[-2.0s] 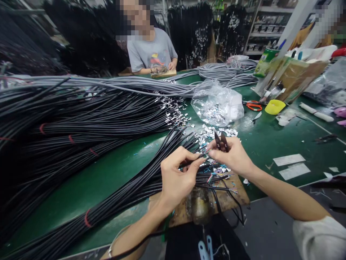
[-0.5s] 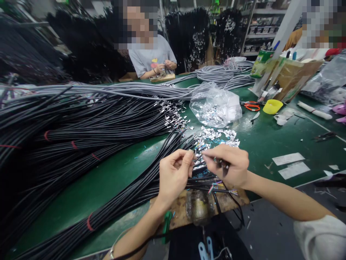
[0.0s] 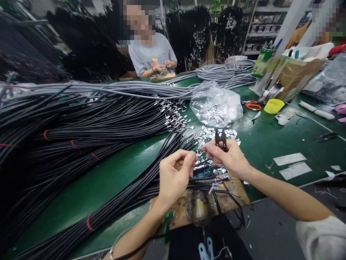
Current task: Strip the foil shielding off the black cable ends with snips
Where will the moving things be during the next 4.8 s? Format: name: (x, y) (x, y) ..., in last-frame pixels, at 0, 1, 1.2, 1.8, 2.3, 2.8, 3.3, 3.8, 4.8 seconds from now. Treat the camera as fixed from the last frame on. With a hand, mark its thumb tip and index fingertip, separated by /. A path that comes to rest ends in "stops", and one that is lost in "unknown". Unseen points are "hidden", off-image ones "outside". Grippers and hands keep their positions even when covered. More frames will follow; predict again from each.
dark metal snips: (221, 142) (220, 144) (220, 147) (237, 134) (222, 142) (215, 144) (216, 155) (217, 152) (225, 148)
black cable: hidden hidden hidden hidden (185, 149) (181, 151) (182, 156) (185, 154) (191, 161)
left hand: (196, 153)/(197, 162) (200, 156)/(196, 163) (199, 154)/(196, 163) (189, 147)/(190, 155) (191, 150)/(192, 148) (191, 150)/(191, 148) (192, 152)/(190, 155) (190, 147)/(191, 165) (197, 158)/(199, 160)
right hand: (205, 148)/(202, 154) (202, 154)/(202, 154) (203, 154)/(201, 154) (220, 134)/(213, 138) (210, 139)/(206, 145) (204, 149)/(200, 137) (202, 152)/(194, 148) (204, 152)/(197, 145) (207, 155)/(208, 154)

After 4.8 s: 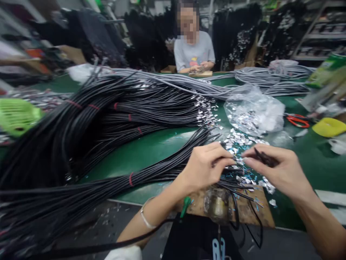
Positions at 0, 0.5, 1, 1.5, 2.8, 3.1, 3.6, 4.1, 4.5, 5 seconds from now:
dark metal snips: (265, 158) (247, 167) (249, 164) (261, 159) (262, 168) (259, 170) (241, 180) (269, 158) (268, 163) (261, 163)
black cable: (224, 160) (230, 162) (227, 157) (219, 154) (219, 155) (218, 157) (228, 158) (233, 170) (222, 157) (223, 157)
left hand: (232, 158)/(233, 162) (232, 160)/(229, 160) (229, 154)/(228, 160) (229, 153)/(230, 156) (224, 155)/(228, 158) (227, 154)/(227, 165) (232, 157)/(233, 162) (240, 168)/(232, 183) (236, 157)/(232, 162) (234, 159)/(229, 163)
right hand: (243, 159)/(242, 158) (245, 165)/(237, 152) (244, 159)/(236, 156) (243, 159)/(243, 149) (246, 162)/(240, 154) (246, 161)/(242, 154) (243, 170)/(237, 160) (248, 151)/(248, 157) (247, 156)/(242, 154) (244, 160)/(238, 156)

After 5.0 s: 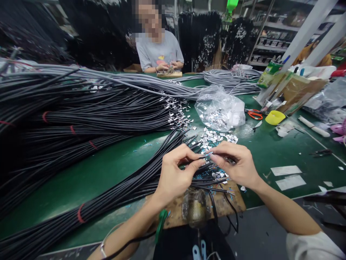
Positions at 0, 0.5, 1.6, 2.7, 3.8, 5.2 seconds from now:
dark metal snips: (227, 158) (225, 154) (229, 156) (222, 160) (222, 159) (242, 152)
left hand: (204, 159)/(200, 164) (196, 159)/(199, 164) (203, 159)/(204, 160) (194, 158)/(195, 159) (194, 154)/(197, 161) (202, 154)/(195, 176)
right hand: (213, 158)/(207, 156) (207, 156)/(204, 157) (213, 152)/(209, 151) (209, 158)/(200, 153) (209, 156)/(202, 151) (227, 144)/(225, 147)

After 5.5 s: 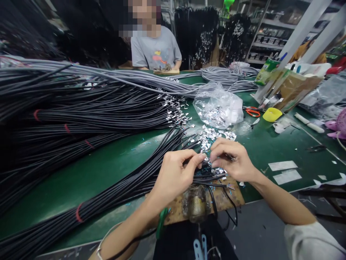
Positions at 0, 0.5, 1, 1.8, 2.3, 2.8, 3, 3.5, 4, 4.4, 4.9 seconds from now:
dark metal snips: (229, 157) (226, 149) (232, 145) (224, 153) (224, 154) (226, 155) (229, 152) (231, 145) (253, 125) (236, 148) (234, 151)
black cable: (192, 160) (192, 160) (192, 160) (190, 155) (188, 156) (187, 156) (189, 153) (193, 159) stops
left hand: (203, 154)/(199, 169) (202, 155)/(202, 168) (202, 157)/(203, 161) (195, 155)/(196, 156) (195, 156)/(196, 156) (197, 151)/(198, 161) (198, 149)/(198, 165) (204, 156)/(203, 159) (206, 155)/(201, 172) (205, 155)/(203, 164) (204, 156)/(203, 162)
right hand: (210, 159)/(211, 163) (220, 143)/(220, 146) (212, 147)/(209, 148) (211, 149)/(200, 148) (210, 150)/(200, 150) (212, 151)/(205, 147) (213, 147)/(206, 146) (209, 149)/(214, 151) (234, 131)/(232, 134) (216, 146)/(211, 145) (215, 150)/(212, 152)

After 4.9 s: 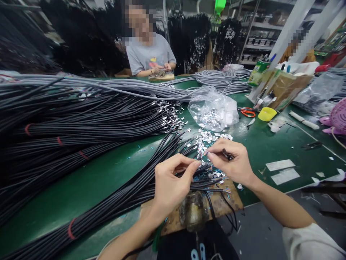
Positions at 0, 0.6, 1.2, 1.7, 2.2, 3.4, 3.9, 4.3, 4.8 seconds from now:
dark metal snips: (228, 155) (227, 153) (225, 154) (216, 145) (221, 158) (211, 154) (211, 154) (211, 154) (212, 159)
left hand: (199, 162)/(197, 167) (198, 163)/(194, 168) (199, 163)/(195, 168) (198, 161)/(197, 168) (197, 161)/(197, 168) (188, 158)/(189, 158) (190, 152)/(193, 151) (193, 155)/(190, 158) (194, 156)/(189, 162)
right hand: (208, 154)/(205, 157) (207, 156)/(205, 158) (207, 156)/(206, 160) (204, 158)/(202, 158) (207, 157)/(202, 159) (212, 156)/(201, 150) (216, 166)/(205, 171) (202, 157)/(196, 145) (201, 158)/(194, 151)

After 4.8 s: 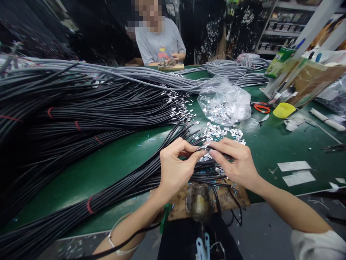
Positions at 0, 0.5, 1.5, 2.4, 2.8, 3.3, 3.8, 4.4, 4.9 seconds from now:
dark metal snips: (223, 154) (232, 156) (229, 150) (232, 157) (233, 154) (228, 143) (230, 155) stops
black cable: (191, 152) (195, 154) (194, 152) (199, 157) (196, 156) (196, 158) (193, 155) stops
left hand: (203, 149)/(198, 155) (208, 153)/(203, 157) (209, 151)/(206, 156) (208, 151)/(205, 167) (210, 152)/(206, 163) (209, 156)/(204, 163) (201, 153)/(202, 155) (201, 155)/(203, 157) (202, 154)/(201, 153)
right hand: (211, 152)/(204, 145) (214, 153)/(208, 148) (217, 147)/(210, 143) (219, 153)/(211, 150) (216, 152)/(209, 150) (211, 149)/(209, 152) (212, 158)/(209, 154) (212, 153)/(202, 151) (212, 150)/(203, 149)

